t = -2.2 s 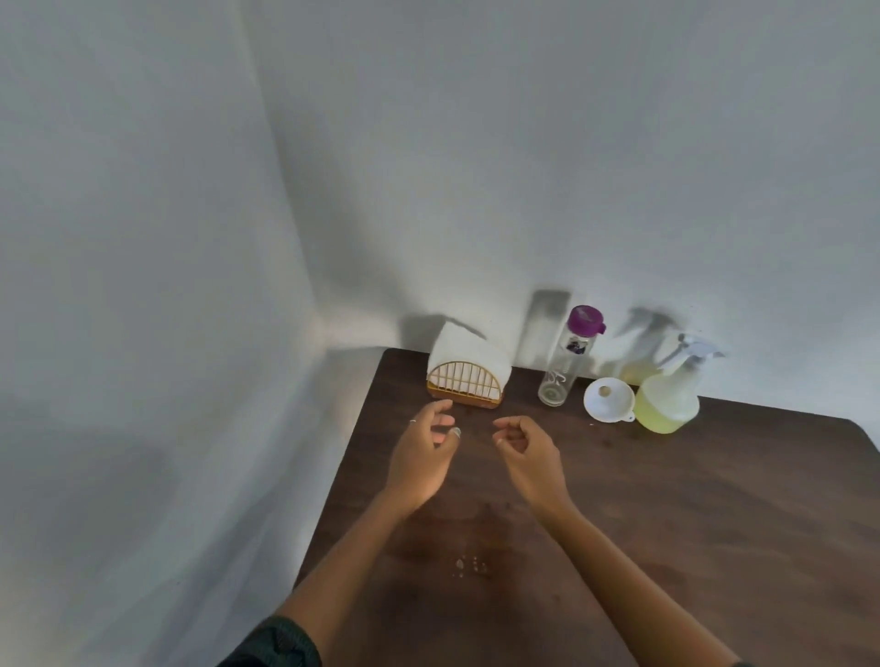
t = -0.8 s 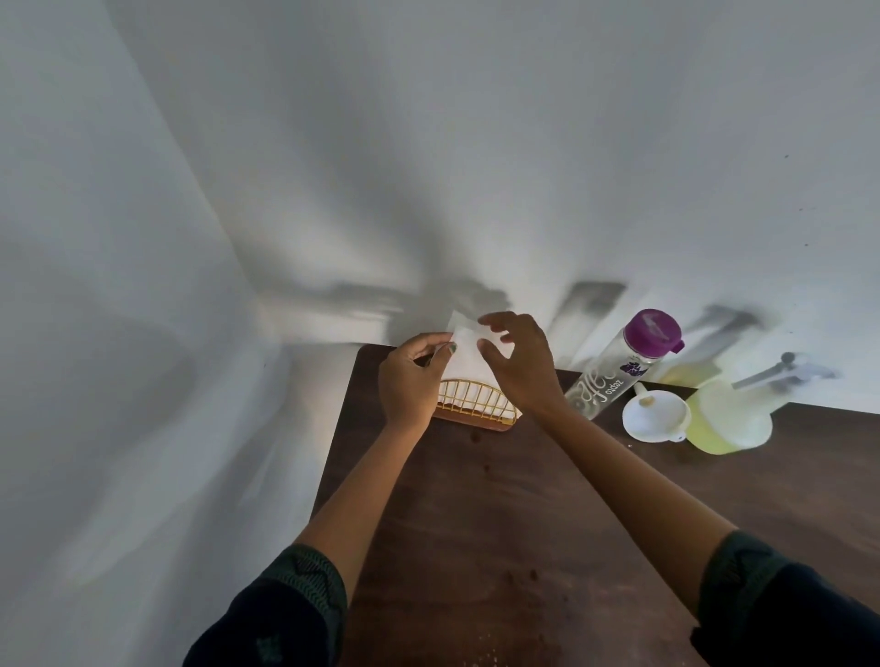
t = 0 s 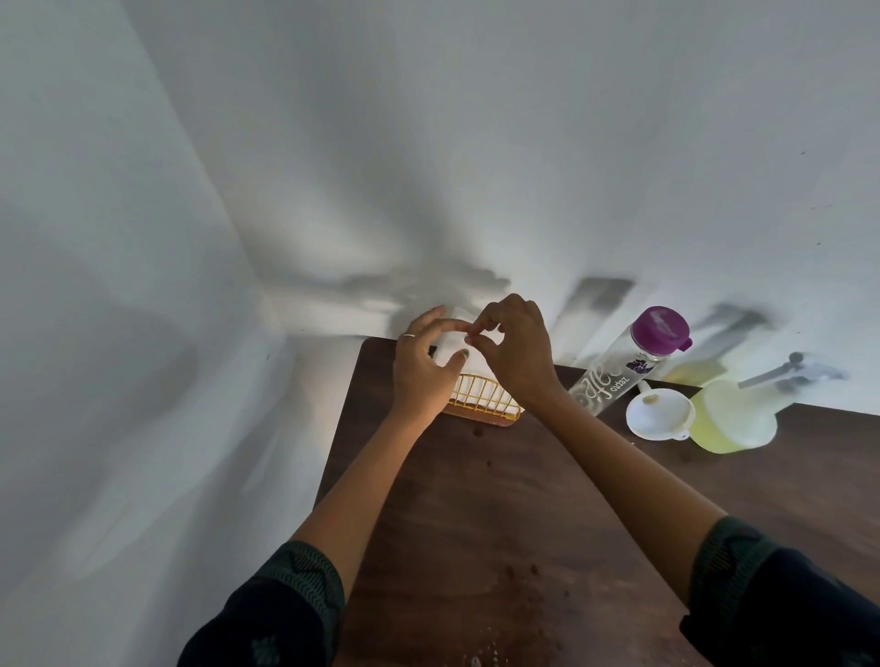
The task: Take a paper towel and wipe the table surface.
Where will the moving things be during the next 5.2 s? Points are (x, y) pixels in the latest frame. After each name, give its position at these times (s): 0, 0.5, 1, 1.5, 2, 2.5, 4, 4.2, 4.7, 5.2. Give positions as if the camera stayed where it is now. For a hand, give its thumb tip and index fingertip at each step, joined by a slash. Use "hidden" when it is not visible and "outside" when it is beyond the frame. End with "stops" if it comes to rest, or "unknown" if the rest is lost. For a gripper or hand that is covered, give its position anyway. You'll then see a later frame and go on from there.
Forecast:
white paper towel: (470, 358) (479, 348) (500, 321) (559, 408) (592, 577) (584, 642) (589, 639) (579, 652) (556, 642) (571, 519)
left hand: (469, 349)/(466, 323) (480, 359)/(459, 361) (479, 369)/(477, 360) (555, 439)/(546, 398) (601, 602)/(596, 575) (559, 649)/(590, 662) outside/(573, 660) (554, 659)/(568, 655) (560, 665)/(533, 612) outside/(346, 650)
right hand: (468, 335)/(472, 333) (478, 309)/(485, 305) (532, 247)/(543, 244) (593, 335)/(607, 335) (692, 615)/(646, 556) outside (635, 665)/outside (640, 660)/outside outside/(568, 622) (602, 583)/(584, 525)

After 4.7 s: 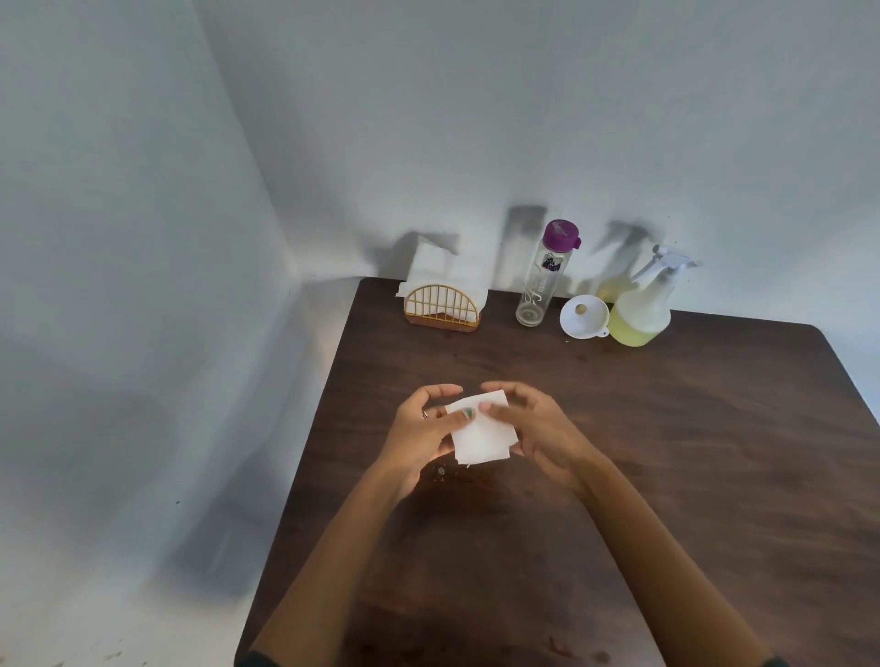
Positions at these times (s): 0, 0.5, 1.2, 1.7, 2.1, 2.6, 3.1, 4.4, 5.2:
white paper towel: (483, 428) (511, 389) (505, 370) (400, 508) (457, 444) (586, 369) (515, 457) (536, 571) (631, 440)
left hand: (471, 410)/(458, 388) (346, 462)/(345, 446) (323, 486)/(322, 462) (336, 488)/(338, 461) (363, 503)/(355, 477) (407, 514)/(383, 491) (421, 524)/(397, 500) (481, 541)/(449, 514) (486, 536)/(457, 512)
right hand: (481, 403)/(479, 392) (527, 414)/(517, 383) (494, 386)/(491, 364) (423, 502)/(402, 480) (438, 460)/(441, 439) (590, 387)/(591, 354) (519, 478)/(503, 463) (553, 586)/(521, 571) (656, 464)/(634, 435)

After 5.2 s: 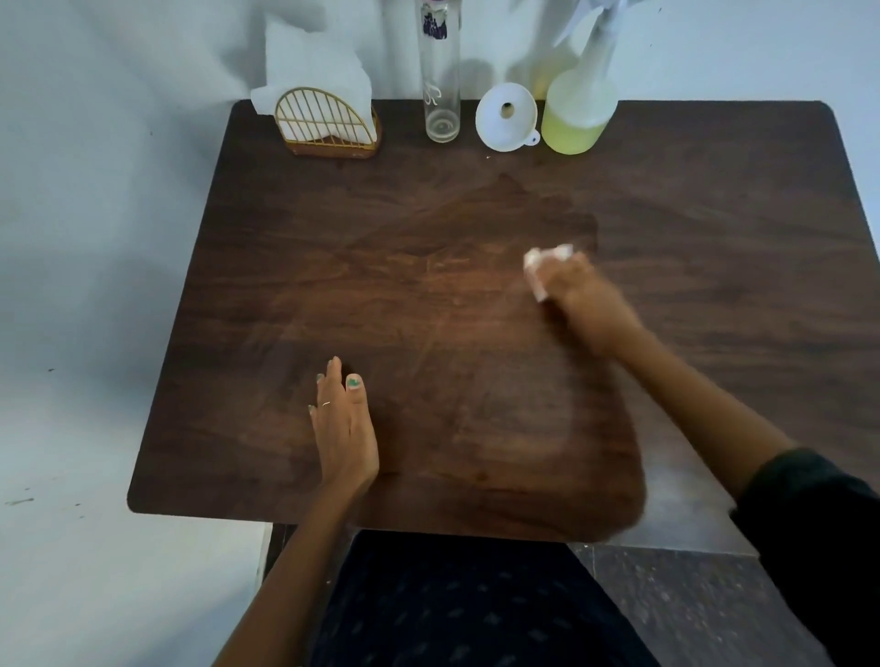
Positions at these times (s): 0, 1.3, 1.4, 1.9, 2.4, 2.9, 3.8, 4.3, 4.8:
white paper towel: (546, 267) (444, 449) (520, 349) (430, 427) (447, 380) (463, 368) (469, 315) (471, 248) (331, 344)
left hand: (351, 375)/(335, 357) (359, 370)/(340, 351) (359, 370)/(341, 352) (359, 372)/(341, 352) (403, 351)/(429, 363) (451, 365)/(447, 359) (387, 359)/(404, 351) (276, 374)/(274, 364) (227, 376)/(236, 373)
right hand: (570, 290)/(550, 260) (462, 472)/(429, 461) (531, 370)/(507, 353) (444, 470)/(419, 445) (467, 386)/(439, 365) (465, 365)/(465, 364) (483, 299)/(476, 289) (451, 274)/(465, 243) (344, 390)/(334, 361)

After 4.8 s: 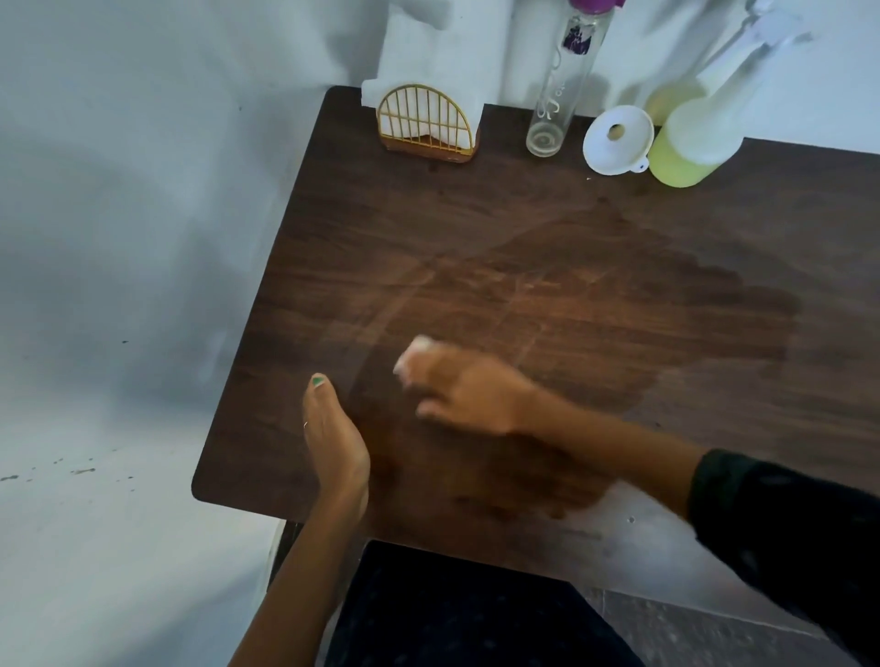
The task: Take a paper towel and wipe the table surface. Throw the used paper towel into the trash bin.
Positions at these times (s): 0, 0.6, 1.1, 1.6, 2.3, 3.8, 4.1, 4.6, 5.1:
white paper towel: (413, 355) (417, 446) (560, 295) (729, 252) (784, 308) (713, 386) (566, 436) (532, 495) (660, 458)
left hand: (315, 379)/(315, 373) (359, 382)/(355, 376) (388, 390)/(378, 382) (410, 395)/(395, 384) (447, 411)/(426, 399) (497, 472)/(480, 441) (495, 469)/(481, 443) (519, 489)/(529, 465) (655, 456)/(672, 454)
right hand: (423, 405)/(411, 372) (430, 522)/(414, 466) (523, 347)/(537, 310) (688, 272)/(700, 247) (745, 331)/(754, 302) (650, 413)/(675, 380) (542, 482)/(542, 453) (533, 498)/(527, 494) (658, 451)/(668, 447)

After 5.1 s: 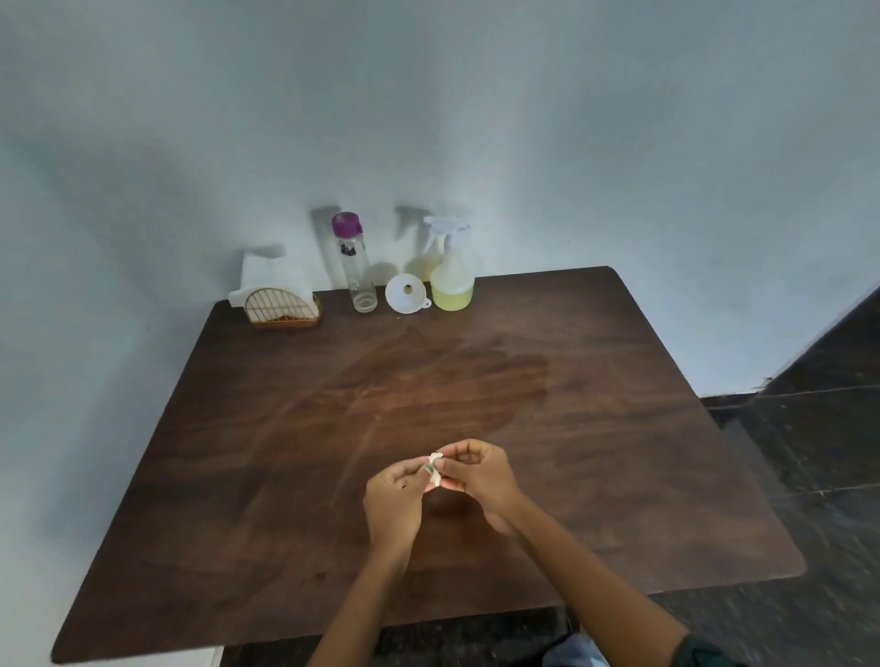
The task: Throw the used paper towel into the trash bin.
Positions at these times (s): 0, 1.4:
white paper towel: (433, 470) (707, 360)
left hand: (429, 470)/(435, 462) (711, 353)/(713, 358)
right hand: (434, 467)/(438, 462) (703, 370)/(704, 366)

